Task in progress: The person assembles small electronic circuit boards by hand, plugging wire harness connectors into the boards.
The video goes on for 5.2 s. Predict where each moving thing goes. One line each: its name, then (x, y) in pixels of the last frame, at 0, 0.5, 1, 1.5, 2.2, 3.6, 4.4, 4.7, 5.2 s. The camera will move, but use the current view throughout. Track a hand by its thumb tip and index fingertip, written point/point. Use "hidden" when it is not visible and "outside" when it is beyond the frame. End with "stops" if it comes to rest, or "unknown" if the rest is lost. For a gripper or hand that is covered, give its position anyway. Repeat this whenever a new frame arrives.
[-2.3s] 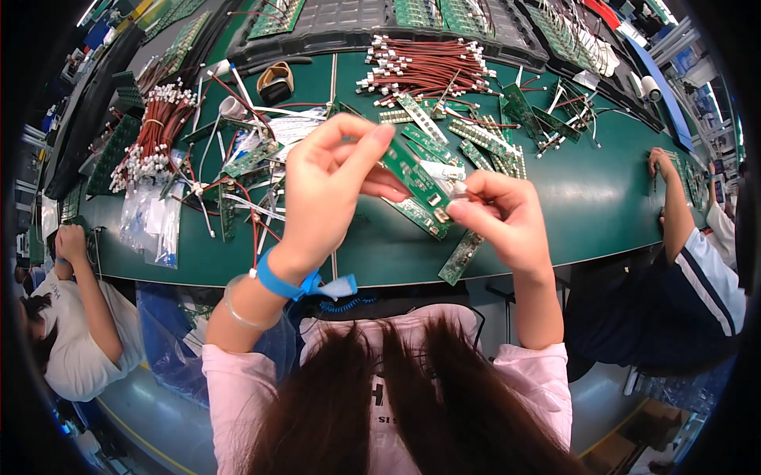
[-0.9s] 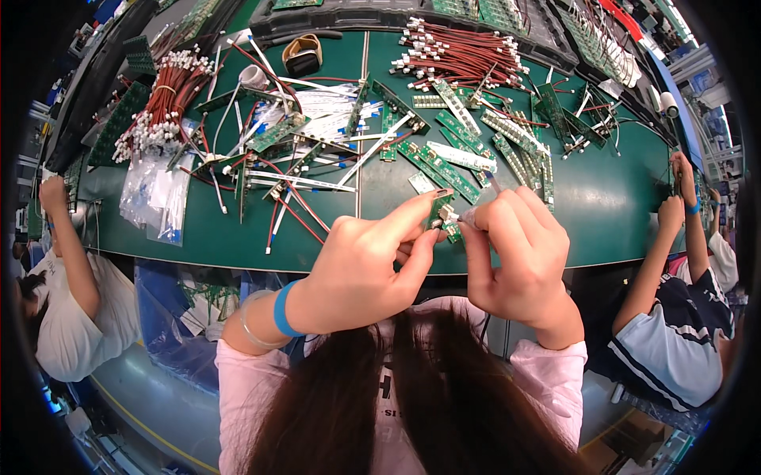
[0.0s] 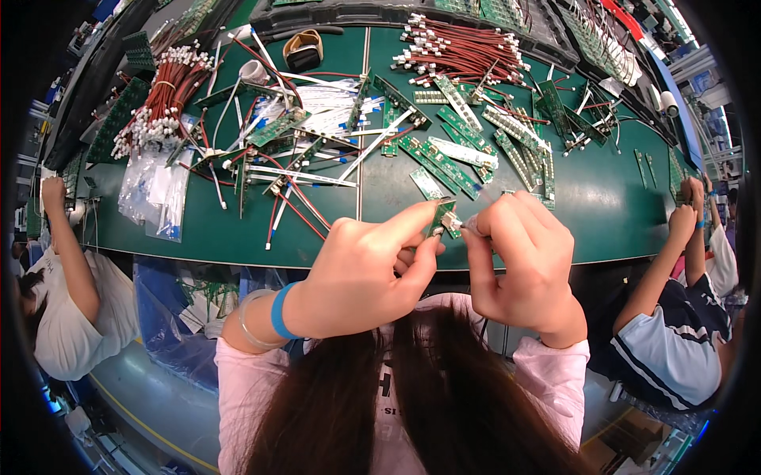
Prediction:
short green circuit board with white socket: (442, 218) (444, 234) (425, 235) (435, 239) (441, 246) (382, 188) (395, 155) (400, 140) (370, 159)
long green circuit board with red wires and ribbon cable: (454, 253) (452, 267) (463, 227) (501, 200) (491, 223) (425, 197) (428, 204) (423, 166) (413, 198)
left hand: (421, 243)/(443, 209) (432, 262)/(441, 220) (430, 229)/(442, 212) (436, 246)/(443, 231) (435, 260)/(455, 227) (384, 190)/(395, 165) (405, 160)/(407, 149) (410, 155)/(411, 151) (385, 186)/(391, 162)
right hand: (483, 230)/(489, 236) (476, 246)/(483, 244) (461, 215)/(467, 201) (456, 234)/(462, 226) (540, 242)/(553, 217) (413, 231)/(435, 219) (445, 234)/(447, 194) (388, 250)/(377, 232) (385, 247)/(382, 233)

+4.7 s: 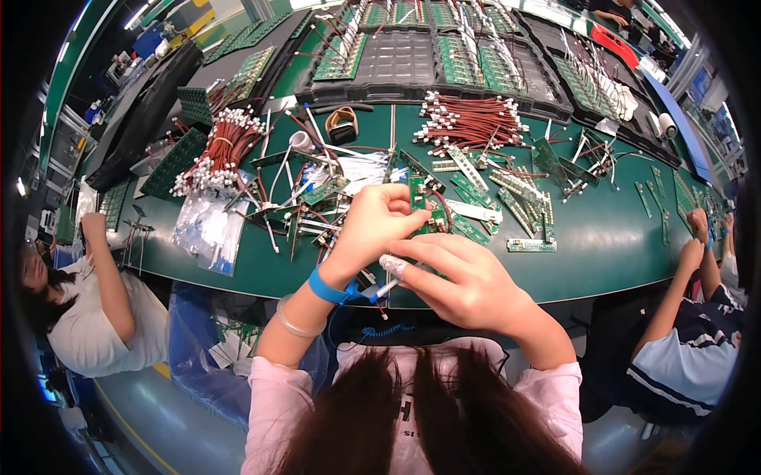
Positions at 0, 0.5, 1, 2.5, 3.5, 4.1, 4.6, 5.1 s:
short green circuit board with white socket: (419, 202) (395, 217) (395, 231) (392, 245) (393, 242) (404, 249) (382, 226) (510, 254)
long green circuit board with red wires and ribbon cable: (438, 222) (428, 245) (459, 261) (476, 233) (479, 236) (474, 240) (468, 245) (530, 235)
left hand: (427, 213)/(428, 211) (406, 237)/(411, 219) (402, 247)/(410, 219) (399, 260)/(406, 228) (401, 257)/(410, 228) (408, 256)/(419, 229) (390, 237)/(396, 220) (460, 253)/(465, 221)
right hand: (409, 286)/(400, 269) (406, 281)/(403, 270) (424, 252)/(436, 254) (424, 257)/(437, 257) (432, 253)/(433, 245) (433, 252)/(433, 245) (417, 264)/(419, 239) (559, 222)/(558, 217)

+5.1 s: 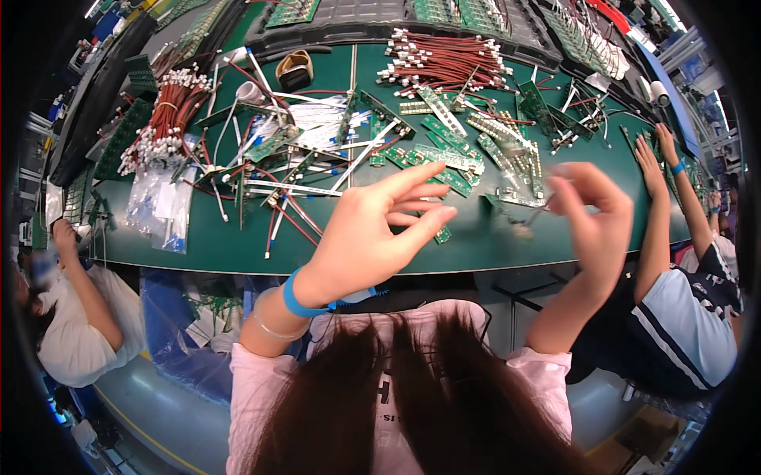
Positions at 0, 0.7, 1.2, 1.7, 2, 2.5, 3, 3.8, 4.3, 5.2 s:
short green circuit board with white socket: (497, 211) (621, 197) stops
long green circuit board with red wires and ribbon cable: (518, 190) (585, 169) (614, 160) stops
short green circuit board with white socket: (452, 159) (452, 159) (452, 159) (466, 169) (468, 166) (471, 177) (448, 214) (442, 210) (434, 215) (418, 224)
long green circuit board with red wires and ribbon cable: hidden hidden (507, 50) (555, 108) (558, 207) (517, 245) (495, 257) (466, 248) (449, 243) (468, 219)
left hand: (438, 211)/(444, 172) (431, 203)/(442, 179) (421, 172)/(440, 151) (440, 165)/(455, 152) (451, 153)/(458, 147) (456, 192)/(470, 142) (443, 228)/(456, 185) (419, 237)/(436, 194) (427, 240)/(431, 209) (418, 230)/(437, 196)
right hand: (556, 179)/(555, 173) (562, 113)/(562, 96) (542, 39)/(542, 21) (628, 136)/(613, 93) (593, 162)/(574, 130) (556, 170)/(540, 149) (485, 216)/(495, 203) (479, 225)/(484, 230) (461, 218)/(464, 218) (512, 219)/(531, 201)

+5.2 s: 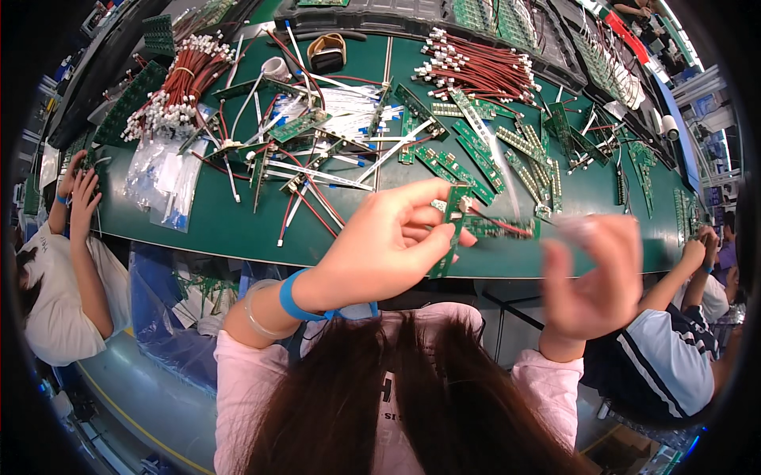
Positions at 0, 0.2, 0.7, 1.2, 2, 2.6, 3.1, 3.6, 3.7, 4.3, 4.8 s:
short green circuit board with white socket: (451, 228) (459, 245) (382, 166) (418, 159) (446, 136) (449, 197) (433, 182) (435, 192) stops
long green circuit board with red wires and ribbon cable: (499, 228) (502, 291) (464, 269) (459, 212) (498, 170) (492, 225) (490, 239) (473, 239) (473, 240) (502, 226) hidden
left hand: (450, 234)/(471, 202) (446, 252)/(473, 230) (381, 167)/(394, 138) (411, 158)/(414, 149) (432, 147)/(425, 144) (447, 214)/(444, 207) (430, 205)/(433, 172) (418, 207)/(422, 176) (424, 211)/(426, 177) (430, 216)/(431, 182) (430, 214)/(433, 188)
right hand: (547, 234)/(571, 221) (530, 214)/(512, 199) (474, 261)/(466, 247) (439, 208)/(449, 202) (457, 251)/(451, 221) (438, 272)/(429, 262) (457, 221)/(467, 221) (452, 217)/(470, 221) (454, 217)/(468, 220) (453, 216)/(466, 216) (444, 218)/(458, 208)

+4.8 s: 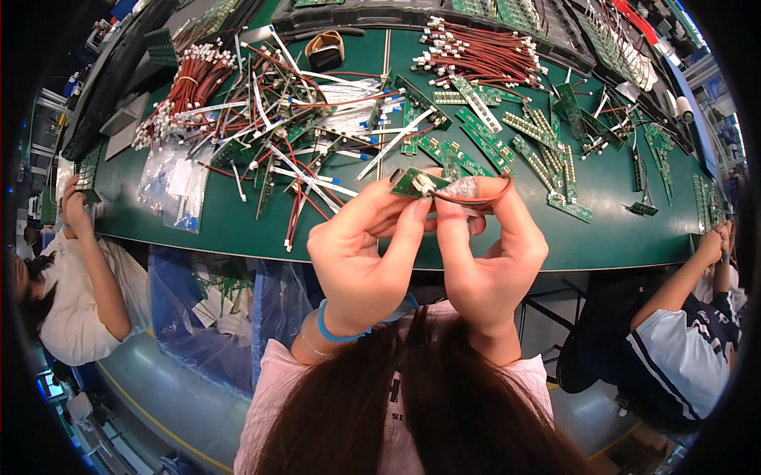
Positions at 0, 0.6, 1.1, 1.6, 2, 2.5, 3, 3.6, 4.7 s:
short green circuit board with white socket: (420, 184) (410, 181) (471, 176) (657, 217) stops
long green circuit board with red wires and ribbon cable: hidden hidden (503, 218) (660, 182) (667, 178) stops
long green circuit board with red wires and ribbon cable: (422, 102) (422, 102) (422, 102) (422, 102) (422, 102) (422, 106) (435, 95) (530, 220) (483, 237)
left hand: (422, 205)/(424, 178) (414, 200)/(413, 175) (448, 192)/(450, 163) (453, 235)/(466, 206) (407, 148)/(435, 121) (403, 85)/(409, 82) (428, 80)/(431, 77) (437, 226)/(452, 211) (446, 235)/(457, 184)
right hand: (439, 209)/(452, 198) (428, 204)/(443, 190) (542, 194)/(546, 184) (680, 191)/(688, 189) (578, 110)/(583, 95) (454, 125)/(449, 112) (450, 194)/(404, 186) (598, 211)/(590, 198) (495, 226)/(510, 232)

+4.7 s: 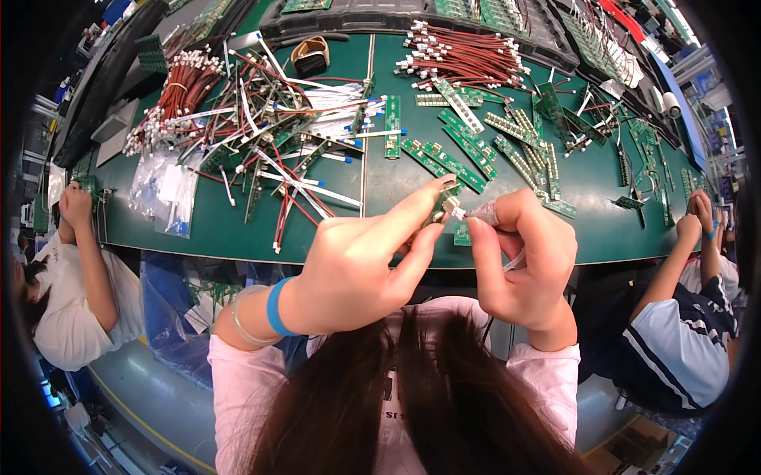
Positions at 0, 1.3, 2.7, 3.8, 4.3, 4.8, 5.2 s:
long green circuit board with red wires and ribbon cable: (466, 234) (447, 241) (482, 292) (426, 203) (417, 190) (430, 176) (441, 200)
short green circuit board with white socket: (445, 204) (424, 218) (453, 251) (365, 195) (374, 152) (404, 136) (415, 152)
left hand: (429, 232)/(438, 183) (423, 250)/(428, 200) (425, 276)/(456, 238) (378, 200)/(376, 176) (389, 159)/(390, 146) (411, 145)/(410, 137) (424, 161)/(402, 169)
right hand: (477, 223)/(491, 228) (461, 220)/(472, 232) (506, 227)/(473, 214) (427, 209)/(433, 196) (432, 195)/(443, 170) (425, 272)/(412, 252) (459, 319)/(452, 274)

